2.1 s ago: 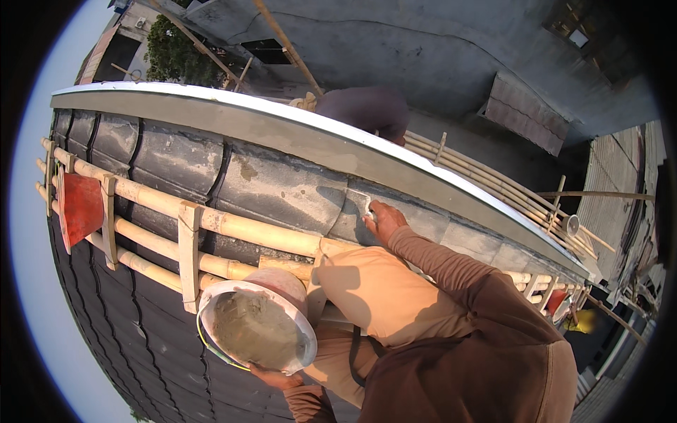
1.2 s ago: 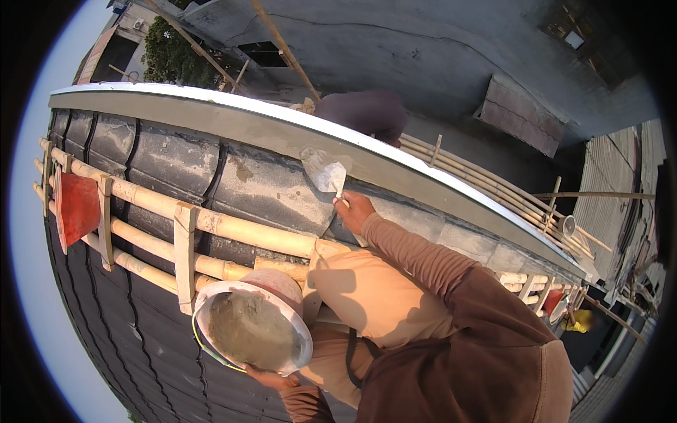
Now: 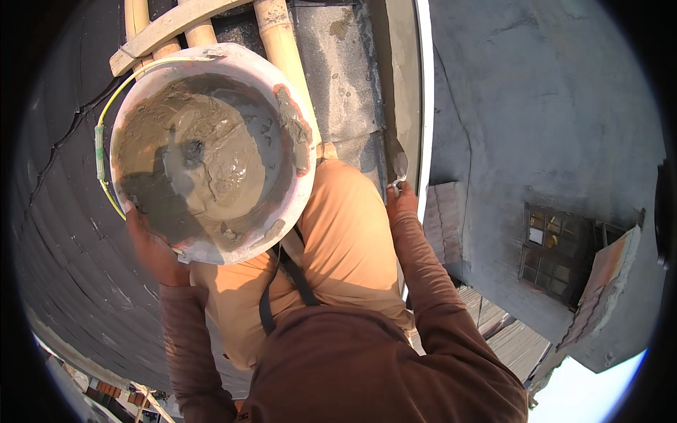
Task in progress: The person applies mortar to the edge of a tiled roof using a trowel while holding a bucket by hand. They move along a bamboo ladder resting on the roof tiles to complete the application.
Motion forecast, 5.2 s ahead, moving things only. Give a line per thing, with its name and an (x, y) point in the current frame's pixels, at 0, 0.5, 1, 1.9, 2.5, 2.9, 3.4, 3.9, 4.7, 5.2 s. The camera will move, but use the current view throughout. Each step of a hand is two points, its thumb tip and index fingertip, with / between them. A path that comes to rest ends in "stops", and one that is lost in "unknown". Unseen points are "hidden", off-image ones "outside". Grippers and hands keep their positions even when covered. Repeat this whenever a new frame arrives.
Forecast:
pale mortar bucket with yellow handle: (212, 154) (216, 154) (207, 160) (195, 163) (188, 161) (182, 165) (175, 159) (181, 154) (173, 162) (178, 166)
wooden-handled trowel: (399, 174) (408, 167) (400, 162) (384, 89) (374, 65) (391, 168) (377, 128) (382, 103) (374, 106) (384, 134)
right hand: (387, 192)/(394, 192) (409, 185)/(397, 188) (399, 179)/(388, 183) (379, 101)/(365, 108) (372, 79)/(361, 88) (377, 187)/(378, 190) (369, 133)/(376, 134) (371, 118)/(365, 121) (369, 120)/(355, 124) (376, 138)/(365, 144)

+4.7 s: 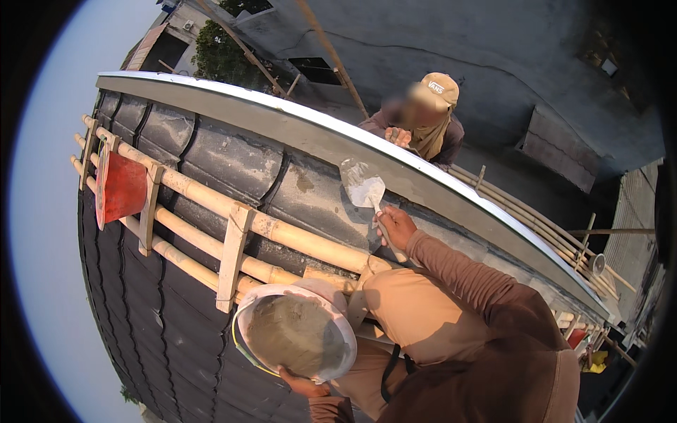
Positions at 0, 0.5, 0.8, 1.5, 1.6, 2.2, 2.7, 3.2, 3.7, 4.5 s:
pale mortar bucket with yellow handle: (296, 331) (300, 331) (303, 333) (306, 329) (306, 327) (312, 323) (315, 315) (303, 323) (306, 321) (311, 315)
wooden-handled trowel: (372, 201) (402, 206) (305, 171) (304, 172) (292, 158) (337, 167) (283, 133) (404, 165) (369, 169) (402, 175)
left hand: (280, 368)/(285, 354) (280, 368)/(287, 353) (281, 368)/(289, 356) (282, 369)/(288, 353) (283, 366)/(288, 350) (285, 367)/(293, 353) (298, 364)/(301, 354) stops
right hand: (378, 215)/(376, 224) (399, 216)/(398, 224) (307, 180)/(311, 187) (305, 180)/(306, 189) (294, 161)/(294, 170) (344, 179)/(347, 182) (289, 136)/(302, 136) (422, 177)/(425, 170) (374, 179)/(382, 172) (429, 198)/(431, 189)

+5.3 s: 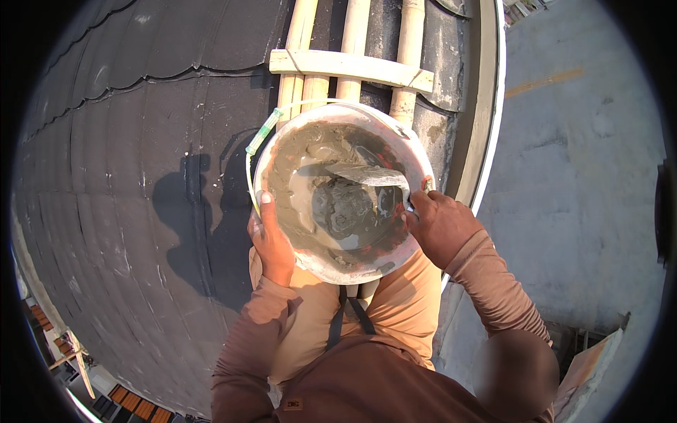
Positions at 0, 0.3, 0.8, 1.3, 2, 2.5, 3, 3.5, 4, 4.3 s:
wooden-handled trowel: (386, 180) (377, 166) (392, 179) (456, 214) (455, 199) (446, 244) (449, 250) (472, 153) (449, 247) (475, 144)
left hand: (263, 196)/(275, 185) (267, 198)/(275, 187) (272, 198)/(276, 185) (260, 199)/(266, 192) (258, 203)/(265, 198) (255, 207)/(259, 204) (255, 213)/(257, 203) (261, 206)/(263, 202) (258, 219)/(255, 205) (261, 224)/(254, 205)
right hand: (411, 218)/(422, 206) (381, 197)/(399, 189) (406, 215)/(423, 200) (446, 224)/(443, 232) (451, 206)/(446, 213) (442, 251)/(437, 258) (446, 256)/(442, 263) (468, 156)/(463, 164) (448, 252)/(442, 258) (473, 152)/(468, 160)

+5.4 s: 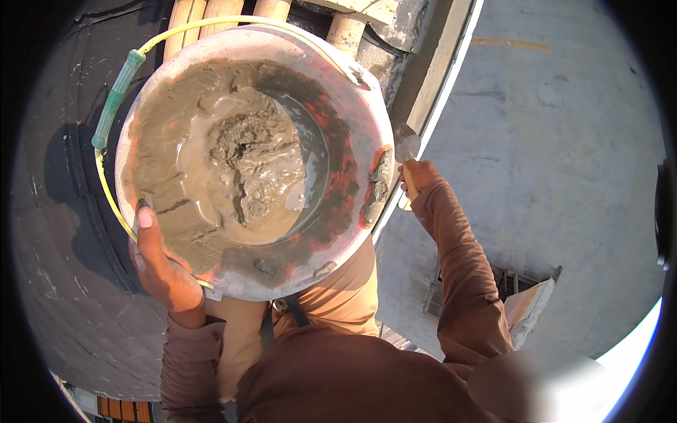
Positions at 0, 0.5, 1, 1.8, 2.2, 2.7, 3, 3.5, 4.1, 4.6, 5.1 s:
pale mortar bucket with yellow handle: (254, 162) (259, 161) (251, 162) (228, 149) (243, 156) (243, 160) (248, 178) (252, 177) (244, 190) (236, 167) (250, 175)
wooden-handled trowel: (405, 157) (427, 93) (368, 227) (285, 187) (333, 211) stops
left hand: (139, 215)/(148, 191) (155, 225)/(141, 203) (130, 205)/(140, 181) (130, 194)/(151, 170) (142, 190)/(171, 173) (138, 192)/(151, 174) (143, 212)/(157, 197) (133, 205)/(145, 203) (122, 210)/(138, 202) (190, 258)/(182, 229) (208, 282)/(192, 236)
right hand: (406, 162)/(400, 171) (425, 102)/(418, 111) (370, 240)/(365, 248) (325, 229)/(321, 214) (399, 168)/(399, 163) (315, 161)/(318, 167) (318, 174)/(319, 181) (324, 175)/(325, 183) (318, 166)/(318, 173) (323, 167)/(321, 175) (328, 167)/(326, 174)

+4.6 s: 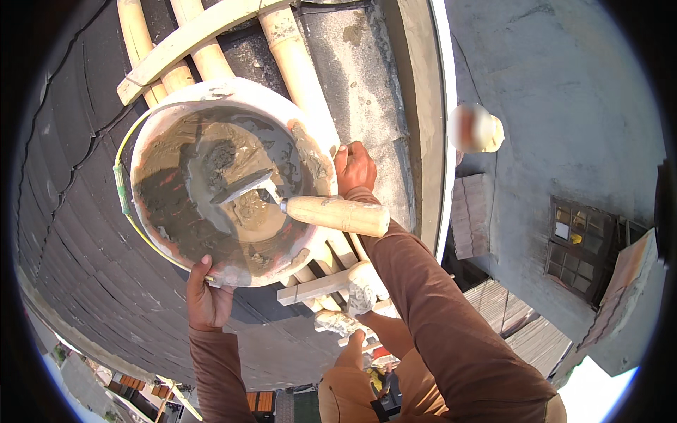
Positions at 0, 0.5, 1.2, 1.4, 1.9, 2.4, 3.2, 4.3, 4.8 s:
pale mortar bucket with yellow handle: (234, 182) (241, 185) (303, 297) (304, 309) (308, 302) (310, 298) (314, 305) (316, 311) (313, 312)
wooden-handled trowel: (291, 205) (291, 205) (291, 205) (291, 205) (291, 205) (291, 205) (331, 341) (366, 349) (327, 360)
left hand: (204, 257)/(207, 238) (224, 274)/(216, 242) (288, 342)/(293, 333) (306, 348)/(299, 334) (298, 340)/(292, 327) (283, 326)/(281, 311) (272, 323)/(274, 303) (273, 325)/(274, 306) (268, 329)/(271, 308)
right hand: (343, 148)/(348, 155) (346, 146)/(351, 153) (337, 133)/(347, 134) (335, 129)/(347, 127) (331, 126)/(344, 124) (330, 131)/(340, 127) (361, 305)/(363, 295) (407, 297)/(399, 297) (347, 313)/(339, 314)

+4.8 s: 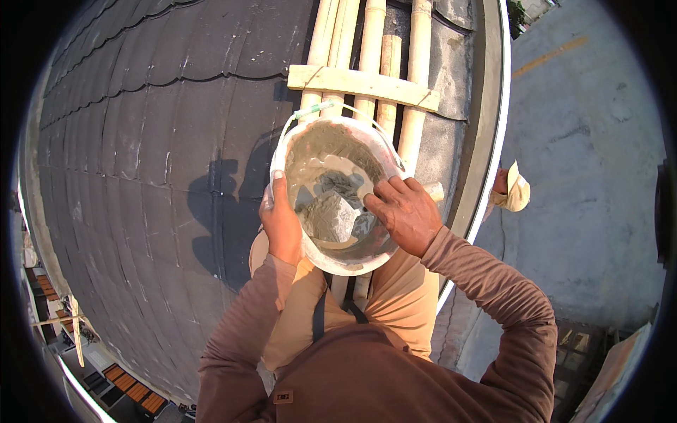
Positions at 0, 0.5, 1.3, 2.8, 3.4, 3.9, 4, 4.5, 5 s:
wooden-handled trowel: (354, 214) (448, 232) (449, 230) (488, 146) (480, 181) (482, 164) (475, 174) (474, 174) (478, 160)
left hand: (276, 175)/(290, 169) (270, 178)/(289, 170) (269, 181)/(285, 172) (272, 179)/(284, 175) (273, 179)/(287, 176) (268, 187)/(277, 182) (270, 186)/(282, 181) (272, 185)/(279, 180) (273, 179)/(283, 177)
right hand: (383, 212)/(375, 203) (439, 258)/(448, 256) (442, 231)/(440, 235) (507, 169)/(505, 157) (478, 194)/(472, 200) (473, 175)/(469, 178) (469, 179)/(465, 185) (470, 176)/(464, 182) (476, 166)/(470, 172)

